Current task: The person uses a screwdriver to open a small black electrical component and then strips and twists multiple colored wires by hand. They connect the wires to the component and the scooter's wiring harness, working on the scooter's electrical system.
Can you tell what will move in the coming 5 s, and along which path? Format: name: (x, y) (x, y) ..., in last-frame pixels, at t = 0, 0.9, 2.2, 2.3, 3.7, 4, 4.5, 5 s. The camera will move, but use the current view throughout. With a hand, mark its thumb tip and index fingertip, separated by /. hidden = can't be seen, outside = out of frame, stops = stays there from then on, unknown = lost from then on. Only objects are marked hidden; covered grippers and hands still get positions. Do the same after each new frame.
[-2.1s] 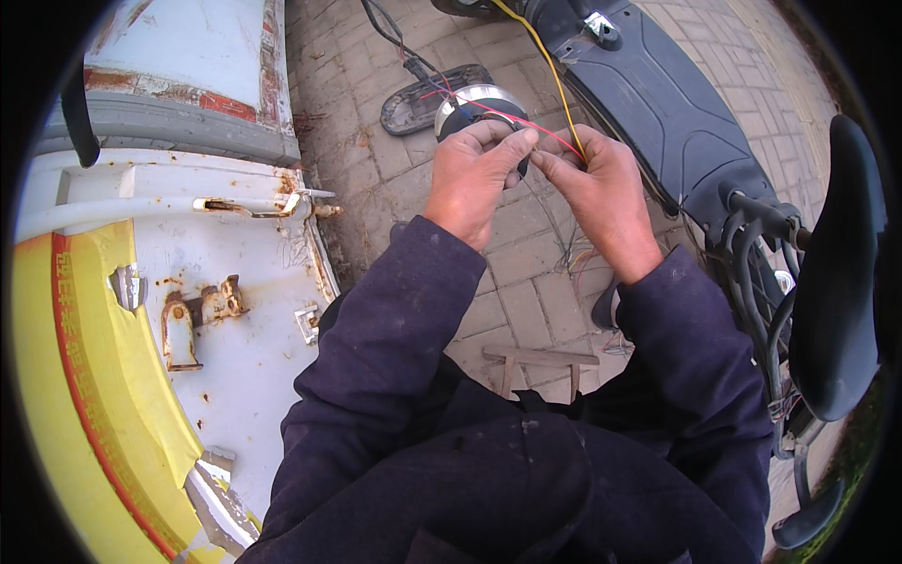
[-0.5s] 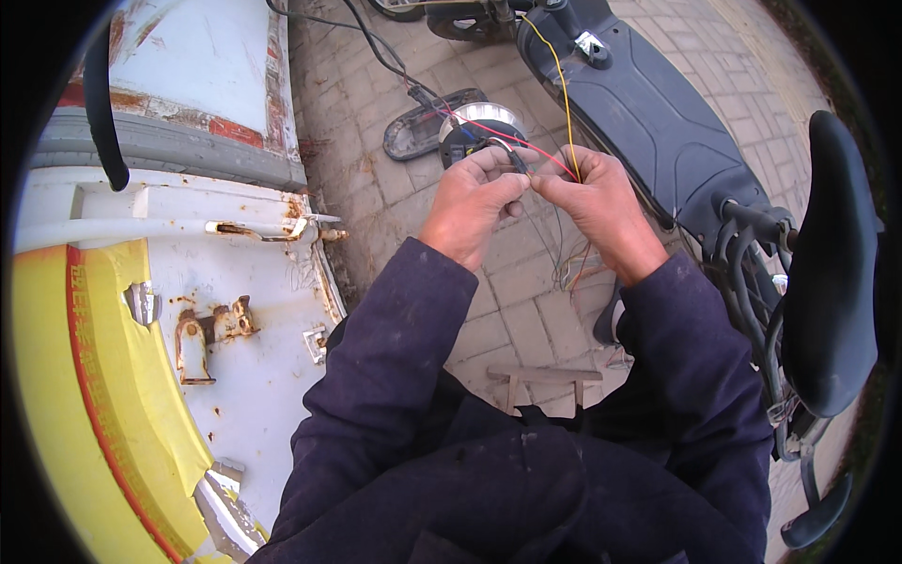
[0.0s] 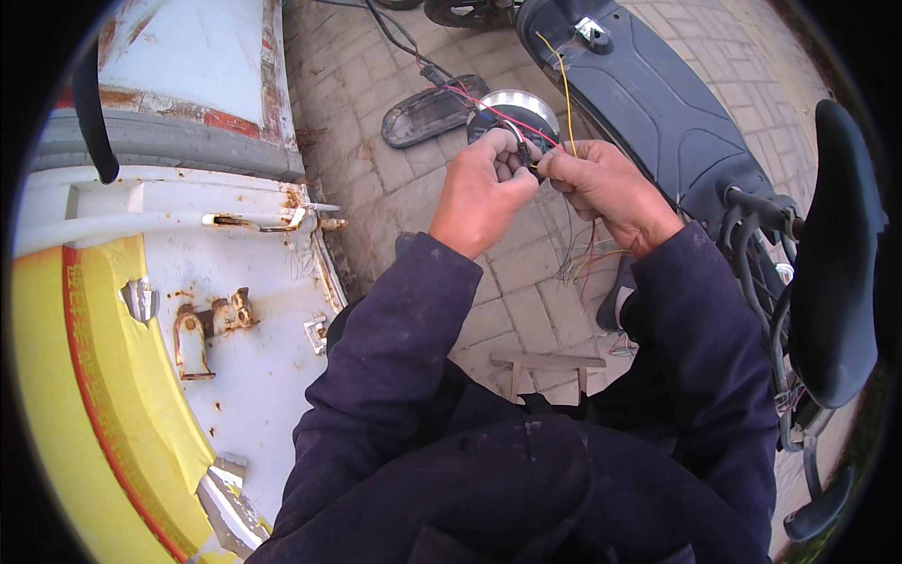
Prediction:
round black headlight with chrome rim: (512, 124) (459, 139) (454, 143) (453, 143) (484, 179) (505, 189) (464, 159) (479, 142)
long yellow wire: (568, 102) (538, 102) (529, 97) (525, 96) (607, 81) (556, 102) (527, 157) (542, 133)
long red wire: (538, 134) (546, 151) (528, 150) (525, 149) (541, 118) (523, 164) (529, 184) (539, 231)
left hand: (525, 174)/(533, 158) (521, 187)/(519, 170) (526, 182)/(524, 181) (525, 184)/(522, 184) (459, 119)/(473, 120) (498, 128)/(509, 127) (524, 144)/(528, 143) (552, 177)/(550, 174)
right hand: (541, 163)/(550, 180) (537, 178)/(548, 182) (537, 179)/(550, 173) (538, 182)/(550, 176) (585, 114)/(556, 125) (545, 155)/(513, 166) (535, 204)/(513, 224) (579, 117)/(574, 122)

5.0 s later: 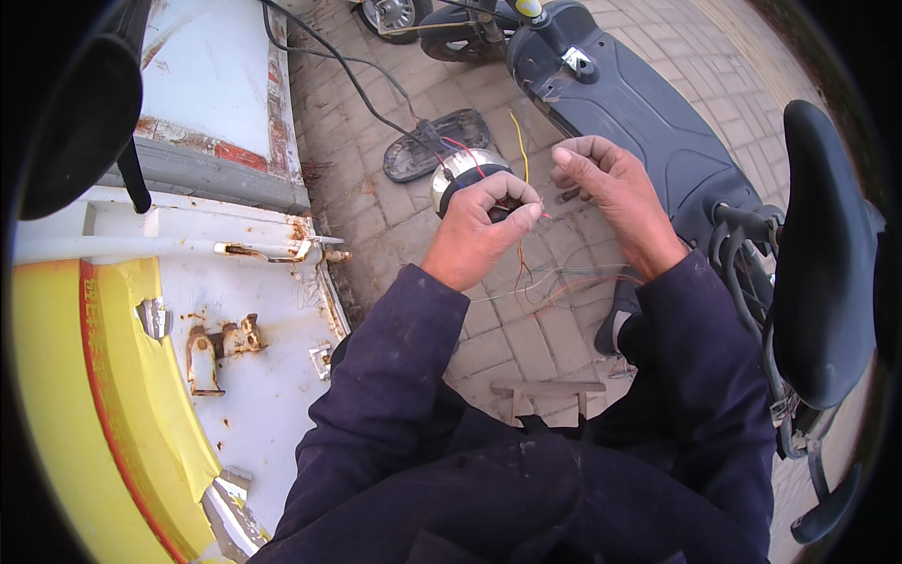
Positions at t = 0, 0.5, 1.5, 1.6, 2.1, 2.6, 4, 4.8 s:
round black headlight with chrome rim: (468, 180) (464, 185) (469, 194) (463, 196) (453, 189) (456, 183) (453, 184) (442, 186)
long yellow wire: (526, 169) (536, 178) (527, 179) (526, 178) (524, 184) (527, 202) stops
long red wire: (524, 261) (524, 271) (517, 346) stops
left hand: (535, 210)/(534, 207) (539, 218)/(536, 216) (512, 185)/(518, 175) (517, 192)/(522, 176) (522, 203)/(516, 193) (520, 214)/(512, 214) (516, 218)/(507, 217) (514, 220)/(506, 219)
right hand: (558, 151)/(556, 156) (529, 149)/(530, 148) (530, 177)/(526, 180) (528, 175)/(523, 176) (526, 179)/(522, 183) (574, 132)/(570, 145) (593, 129)/(595, 158) (530, 190)/(531, 201)

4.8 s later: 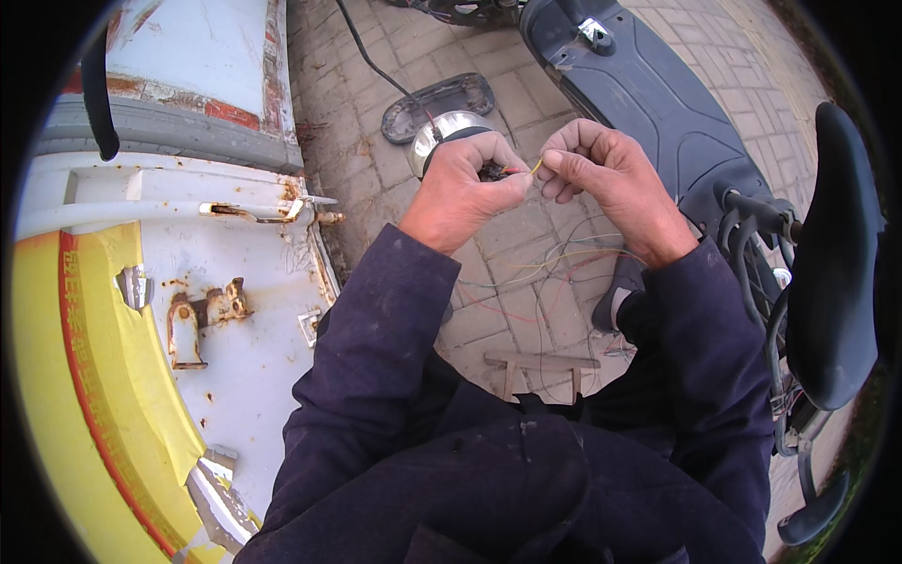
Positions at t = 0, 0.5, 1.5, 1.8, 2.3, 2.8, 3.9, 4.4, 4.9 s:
round black headlight with chrome rim: (451, 141) (461, 140) (486, 177) (504, 188) (500, 188) (494, 180) (488, 175) (472, 162) (500, 198)
long yellow wire: (537, 166) (544, 167) (586, 162) (556, 140) (548, 141) (547, 144) (563, 151) (537, 166) (547, 163)
left hand: (528, 182)/(518, 180) (533, 182)/(522, 183) (512, 143)/(512, 128) (517, 137)/(518, 125) (525, 148)/(528, 135) (527, 149)/(529, 139) (531, 148)/(526, 149) (527, 158)/(528, 157) (528, 168)/(521, 161)
right hand: (548, 151)/(547, 163) (597, 112)/(587, 132) (588, 109)/(579, 109) (560, 144)/(558, 146) (555, 143)/(551, 142) (554, 146)/(548, 145) (549, 153)/(552, 148) (553, 178)/(552, 169) (551, 164)/(546, 168)

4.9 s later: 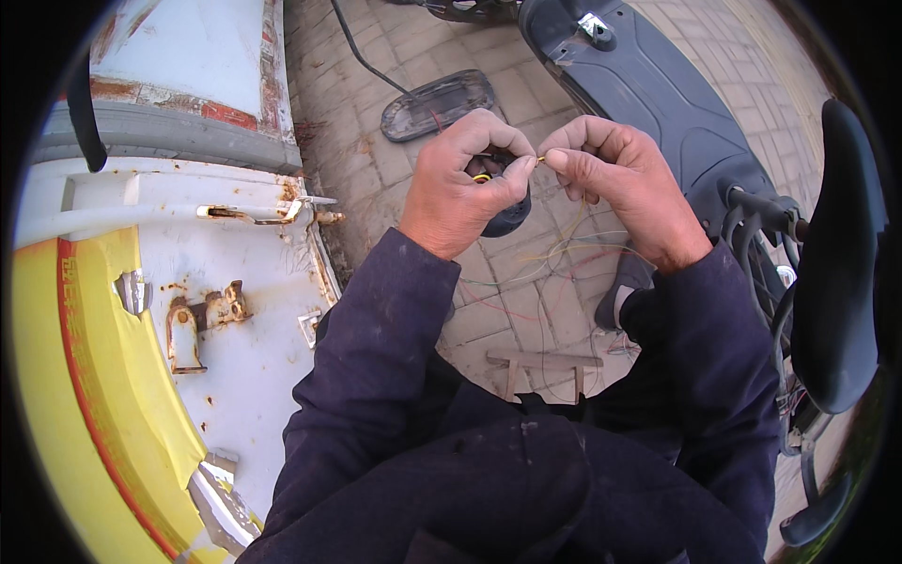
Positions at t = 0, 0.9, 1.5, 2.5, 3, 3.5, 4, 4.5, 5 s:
round black headlight with chrome rim: (499, 197) (450, 143) (501, 181) (458, 149) (502, 170) (466, 141) (491, 174) (454, 147) (449, 134)
long yellow wire: (547, 161) (535, 169) (566, 177) (537, 157) (564, 174) (557, 157) (543, 145) (546, 150) (534, 155)
left hand: (528, 166)/(520, 159) (522, 160)/(525, 159) (527, 159)/(526, 147) (520, 163)/(517, 155) (529, 161)/(533, 149) (527, 167)/(520, 154) (520, 166)/(520, 139) (525, 161)/(528, 141) (524, 165)/(520, 156)
right hand: (551, 162)/(547, 166) (550, 174)/(550, 160) (553, 143)/(550, 165) (543, 156)/(547, 165) (555, 149)/(555, 175) (547, 162)/(559, 164) (545, 141)/(553, 155) (551, 152)/(560, 149) (540, 154)/(549, 152)

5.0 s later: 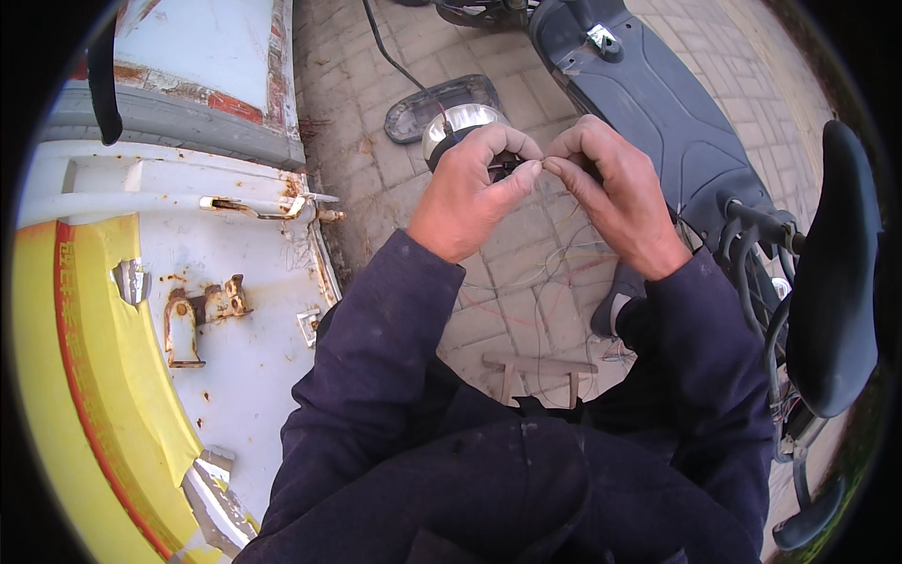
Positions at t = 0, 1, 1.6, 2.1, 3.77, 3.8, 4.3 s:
round black headlight with chrome rim: (462, 137) (464, 139) (462, 137) (464, 135) (490, 176) (491, 176) (493, 153)
long yellow wire: (545, 162) (549, 163) (544, 159) (547, 163) (564, 201) (562, 199) (560, 184)
left hand: (535, 171)/(531, 162) (535, 174)/(534, 146) (532, 172)/(532, 151) (534, 169)/(535, 147) (508, 136)/(518, 129) (505, 131)/(515, 124) (475, 96)/(476, 86)

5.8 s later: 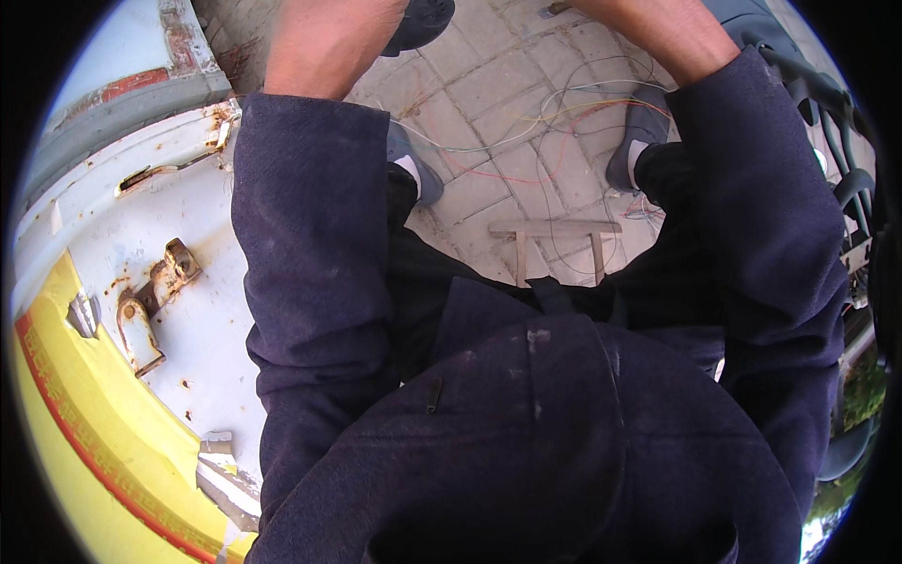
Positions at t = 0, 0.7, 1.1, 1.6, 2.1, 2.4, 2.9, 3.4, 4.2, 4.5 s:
round black headlight with chrome rim: (417, 20) (376, 16) (359, 10) (363, 21) outside (372, 9) (364, 15) (379, 4) (439, 6) outside
long yellow wire: hidden outside outside (402, 34) outside (410, 12) (437, 36) (426, 24) outside outside
left hand: outside outside outside (236, 17)/(266, 2) (258, 1)/(286, 1) outside (227, 8)/(249, 9) (236, 2)/(256, 6) outside outside
right hand: outside (552, 30)/(552, 31) (573, 114)/(573, 107) (538, 119)/(529, 108) (547, 123)/(543, 118) (548, 120)/(547, 112) (560, 165)/(556, 159) (561, 173)/(565, 172) (583, 64)/(557, 43) (641, 162)/(636, 96)

